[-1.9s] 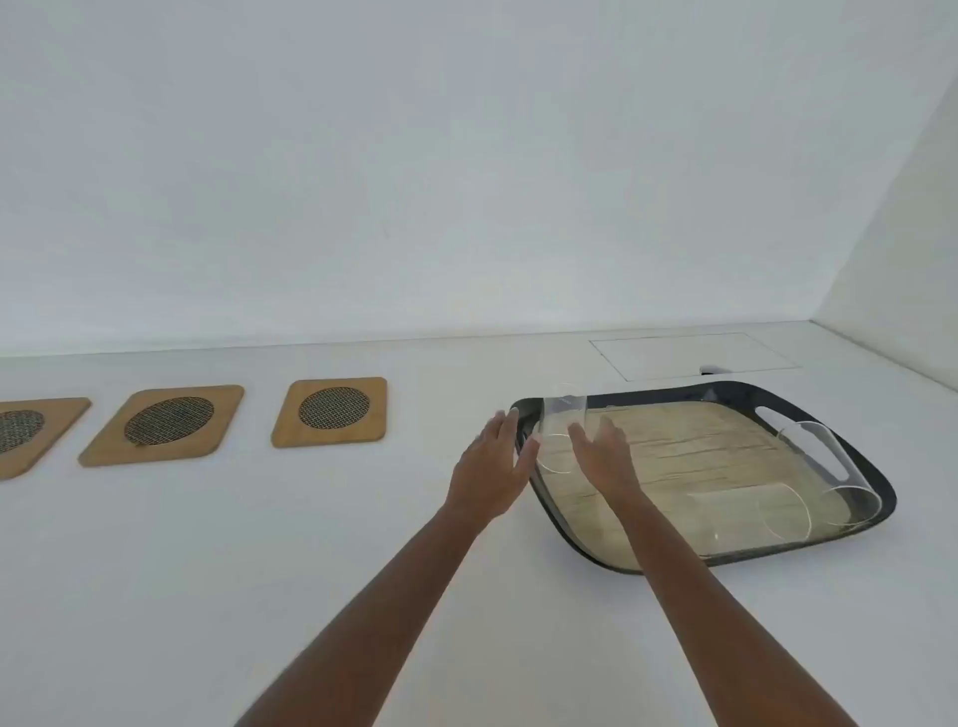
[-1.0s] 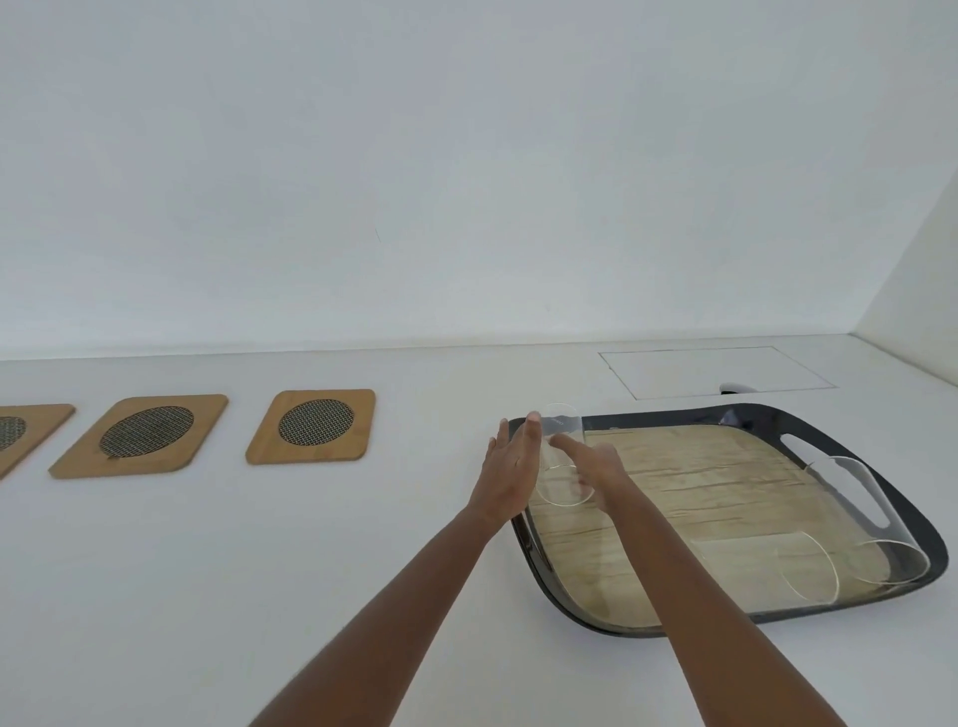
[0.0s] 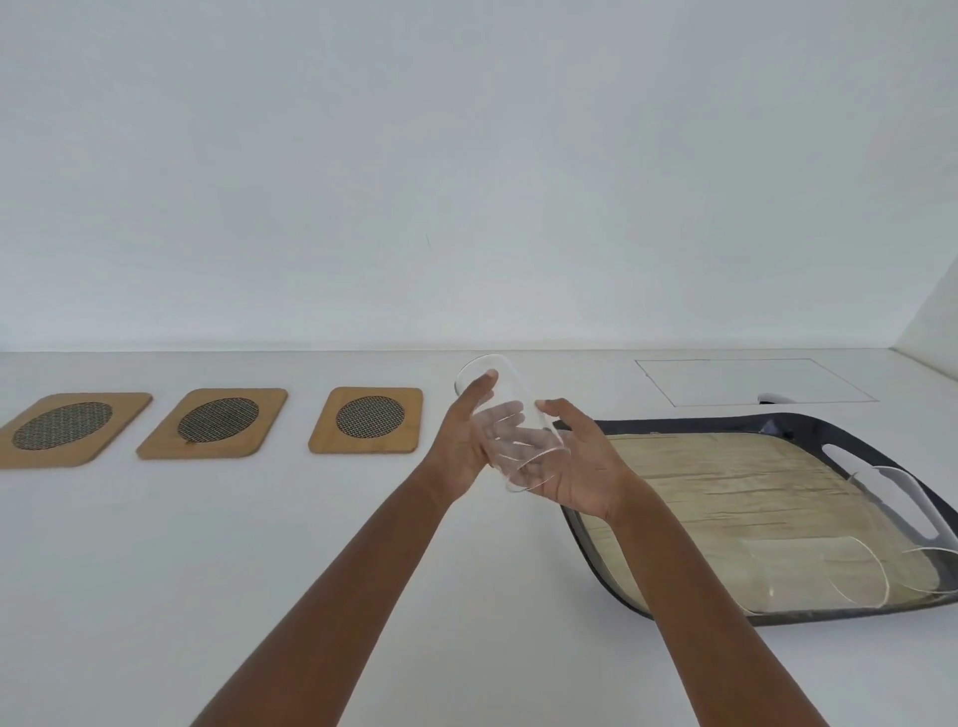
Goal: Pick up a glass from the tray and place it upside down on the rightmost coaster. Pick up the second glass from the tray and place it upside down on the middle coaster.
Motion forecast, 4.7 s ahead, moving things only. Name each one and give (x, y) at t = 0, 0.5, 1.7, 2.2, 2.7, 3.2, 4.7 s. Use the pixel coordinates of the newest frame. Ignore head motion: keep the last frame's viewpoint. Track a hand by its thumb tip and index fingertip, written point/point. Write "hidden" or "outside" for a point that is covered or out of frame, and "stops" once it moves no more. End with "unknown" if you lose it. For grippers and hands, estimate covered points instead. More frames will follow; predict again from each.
clear drinking glass: (509, 421) (437, 409) (368, 378) stops
clear drinking glass: (816, 574) (816, 574) hidden hidden hidden hidden (768, 556)
left hand: (507, 381)/(510, 398) (465, 388)/(431, 372) (335, 460)/(321, 426) (335, 461)/(319, 426) (333, 460)/(320, 426) (337, 477)/(324, 443) (806, 589)/(742, 516)
right hand: (528, 406)/(491, 425) (405, 436)/(452, 409) (341, 391)/(385, 366) (341, 392)/(385, 365) (338, 398)/(395, 368) (387, 474)/(421, 437) (789, 523)/(784, 523)

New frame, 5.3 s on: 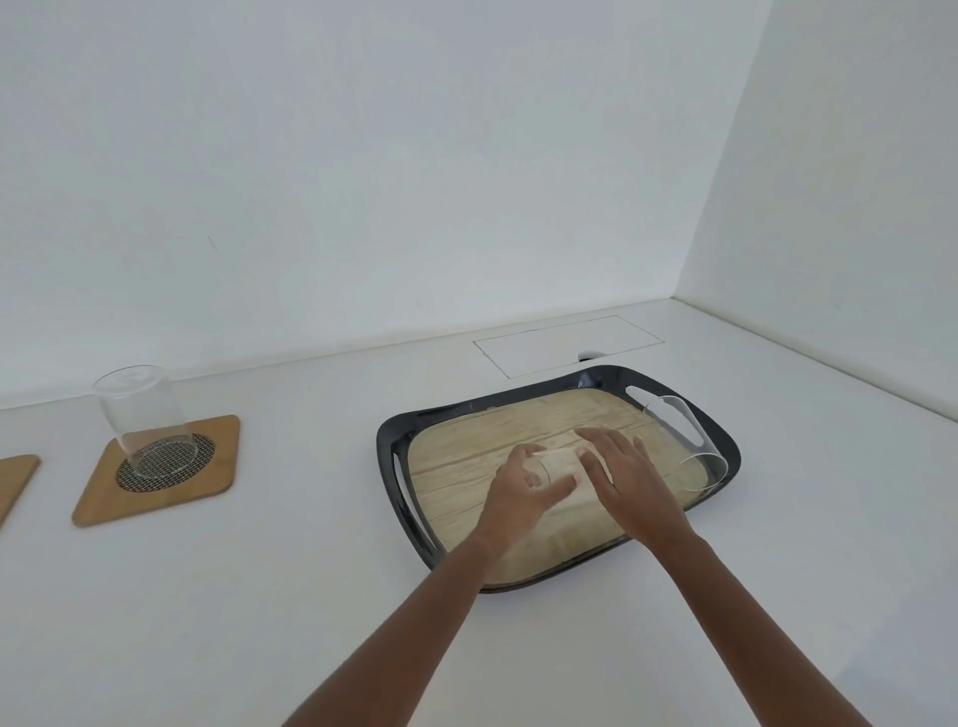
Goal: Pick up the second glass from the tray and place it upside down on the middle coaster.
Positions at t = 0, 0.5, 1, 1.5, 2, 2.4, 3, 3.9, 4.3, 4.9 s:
clear drinking glass: (563, 472) (489, 441) (384, 421) (230, 450) (67, 497) outside outside outside outside outside
left hand: (577, 473)/(550, 450) (467, 398)/(469, 424) (341, 377)/(367, 429) (130, 493)/(105, 467) outside outside outside outside outside outside
right hand: (583, 451)/(573, 432) (491, 472)/(513, 413) (394, 464)/(411, 398) (199, 499)/(255, 428) (13, 554)/(96, 488) outside/(9, 492) outside outside outside outside/(13, 552)

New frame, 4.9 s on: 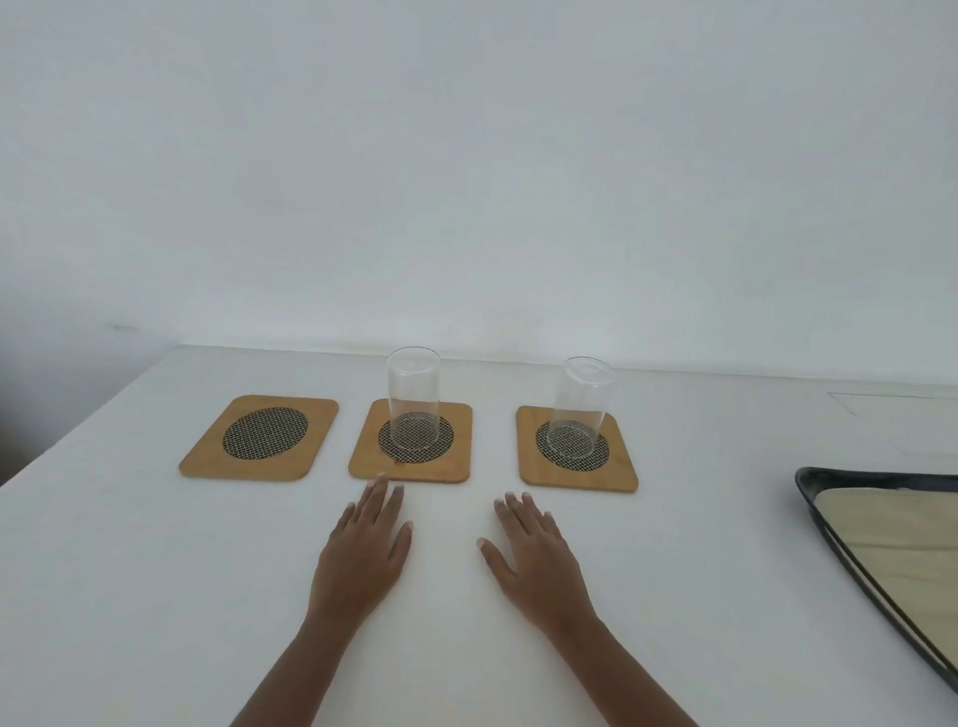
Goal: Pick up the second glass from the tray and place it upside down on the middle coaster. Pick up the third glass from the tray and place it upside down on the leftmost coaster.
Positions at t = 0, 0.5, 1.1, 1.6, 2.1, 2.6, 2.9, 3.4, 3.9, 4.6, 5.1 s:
clear drinking glass: outside outside outside outside outside outside outside outside (908, 526) (649, 504) (510, 508)
left hand: (410, 523)/(398, 493) (574, 560)/(557, 511) (905, 592)/(857, 523) outside outside outside outside outside (920, 504)/(919, 535) (649, 495)/(638, 499) (503, 490)/(484, 486)
right hand: (482, 535)/(496, 491) (616, 559)/(619, 514) (910, 582)/(907, 538) outside outside outside outside outside (936, 525)/(927, 490) (648, 519)/(662, 477) (484, 534)/(522, 487)

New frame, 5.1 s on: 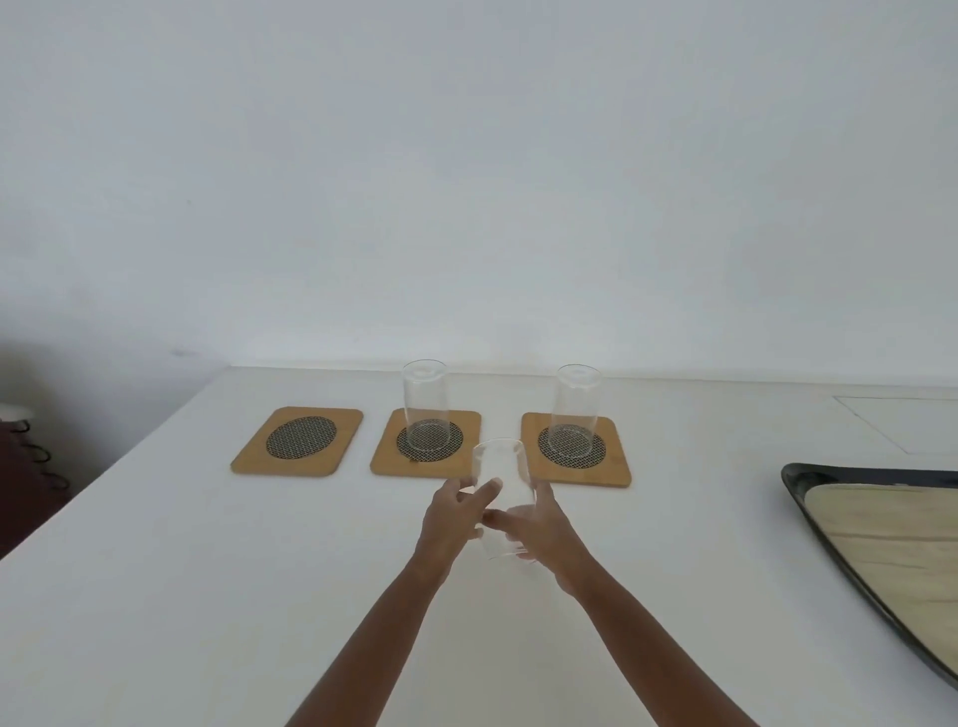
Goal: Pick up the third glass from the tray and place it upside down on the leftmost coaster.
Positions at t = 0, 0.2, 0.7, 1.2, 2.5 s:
clear drinking glass: (504, 496) (471, 491) (418, 467) (350, 416) (297, 402)
left hand: (495, 477)/(481, 477) (469, 472)/(467, 483) (430, 458)/(421, 433) (374, 415)/(342, 395) (317, 394)/(279, 383)
right hand: (477, 514)/(515, 478) (448, 512)/(485, 479) (397, 507)/(436, 455) (408, 531)/(426, 492) (398, 504)/(426, 535)

